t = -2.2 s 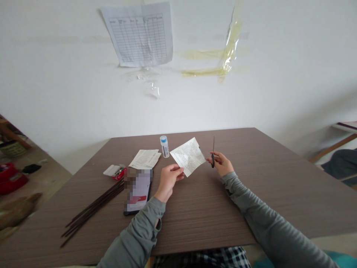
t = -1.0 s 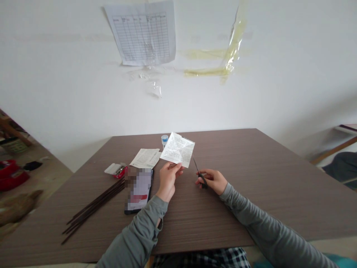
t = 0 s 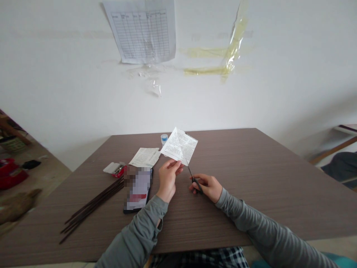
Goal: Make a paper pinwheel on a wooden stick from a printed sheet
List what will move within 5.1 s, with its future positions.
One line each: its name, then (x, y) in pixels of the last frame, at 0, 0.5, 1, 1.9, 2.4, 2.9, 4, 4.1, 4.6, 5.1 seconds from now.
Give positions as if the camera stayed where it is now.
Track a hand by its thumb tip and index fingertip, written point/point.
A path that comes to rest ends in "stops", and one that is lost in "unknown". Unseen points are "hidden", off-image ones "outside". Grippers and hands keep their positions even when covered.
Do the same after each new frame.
creased square of printed paper: (180, 146) (181, 147) (180, 146) (181, 146) (181, 146) (181, 146) (181, 146) (180, 146) (179, 155) (178, 148)

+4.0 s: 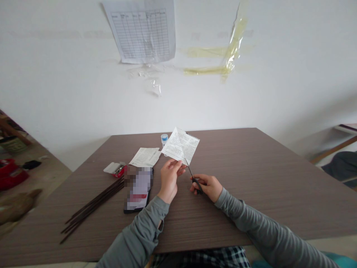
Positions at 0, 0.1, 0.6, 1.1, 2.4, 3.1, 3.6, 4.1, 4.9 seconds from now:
creased square of printed paper: (181, 146) (180, 146) (179, 155) (178, 148) (178, 149) (179, 151) (179, 151) (180, 150) (182, 151)

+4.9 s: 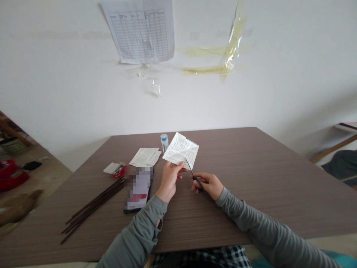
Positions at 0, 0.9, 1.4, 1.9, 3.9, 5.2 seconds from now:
creased square of printed paper: (181, 150) (183, 151) (182, 150) (183, 151) (193, 161) (193, 154)
black-handled scissors: (194, 176) (194, 175) (194, 175) (194, 176) (210, 159) (209, 160)
left hand: (186, 162)/(181, 159) (188, 162)/(182, 159) (188, 162)/(182, 159) (189, 163)/(183, 160) (191, 169)/(189, 167) (194, 166)/(189, 167)
right hand: (188, 183)/(189, 180) (188, 182)/(189, 179) (189, 182)/(189, 179) (189, 182)/(190, 180) (207, 164)/(208, 157) (199, 165)/(206, 160)

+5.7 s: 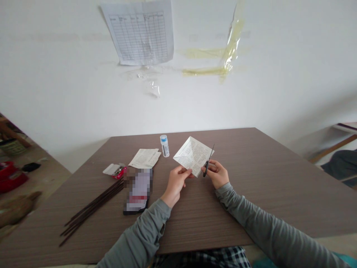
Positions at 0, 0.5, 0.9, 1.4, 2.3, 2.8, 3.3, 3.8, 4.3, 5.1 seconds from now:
creased square of printed paper: (194, 156) (184, 151) (179, 149) stops
black-handled scissors: (208, 163) (205, 168) (201, 172) (197, 177) stops
left hand: (196, 169)/(190, 172) (187, 165)/(183, 167) (184, 162)/(180, 164) stops
right hand: (198, 167)/(206, 162) (198, 169)/(200, 166) (197, 172)/(195, 173) (192, 181)/(191, 179) stops

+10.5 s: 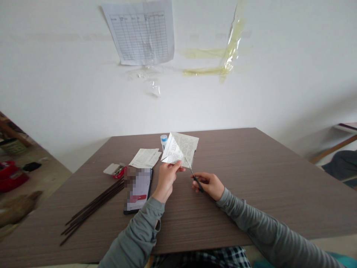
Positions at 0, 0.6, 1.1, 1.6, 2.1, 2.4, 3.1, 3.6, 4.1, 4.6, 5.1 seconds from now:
creased square of printed paper: (180, 150) (182, 150) (182, 150) (182, 150) (184, 151) (186, 151) (184, 151) (185, 152) (185, 152) (184, 155) (178, 158)
right hand: (188, 184)/(189, 180) (188, 183)/(189, 181) (189, 183)/(189, 180) (188, 183)/(189, 180) (188, 182)/(190, 179) (188, 182)/(190, 178) (189, 182)/(190, 178) (188, 182)/(190, 178) (188, 182)/(191, 179) (188, 182)/(191, 178) (194, 178)/(194, 176)

